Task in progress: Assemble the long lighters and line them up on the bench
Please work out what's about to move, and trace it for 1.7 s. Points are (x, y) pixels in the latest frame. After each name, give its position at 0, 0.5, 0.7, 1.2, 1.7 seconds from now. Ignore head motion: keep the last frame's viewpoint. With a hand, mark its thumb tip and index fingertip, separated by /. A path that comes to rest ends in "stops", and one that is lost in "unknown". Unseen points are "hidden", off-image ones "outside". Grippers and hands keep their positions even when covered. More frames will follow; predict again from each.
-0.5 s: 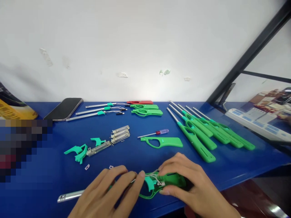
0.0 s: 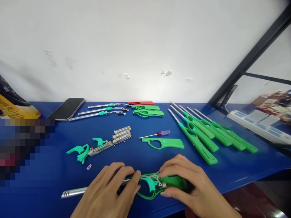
right hand: (160, 193)/(159, 181) (165, 188)/(161, 174) (169, 169)/(163, 165) (130, 143)/(128, 141) (127, 137)/(128, 136)

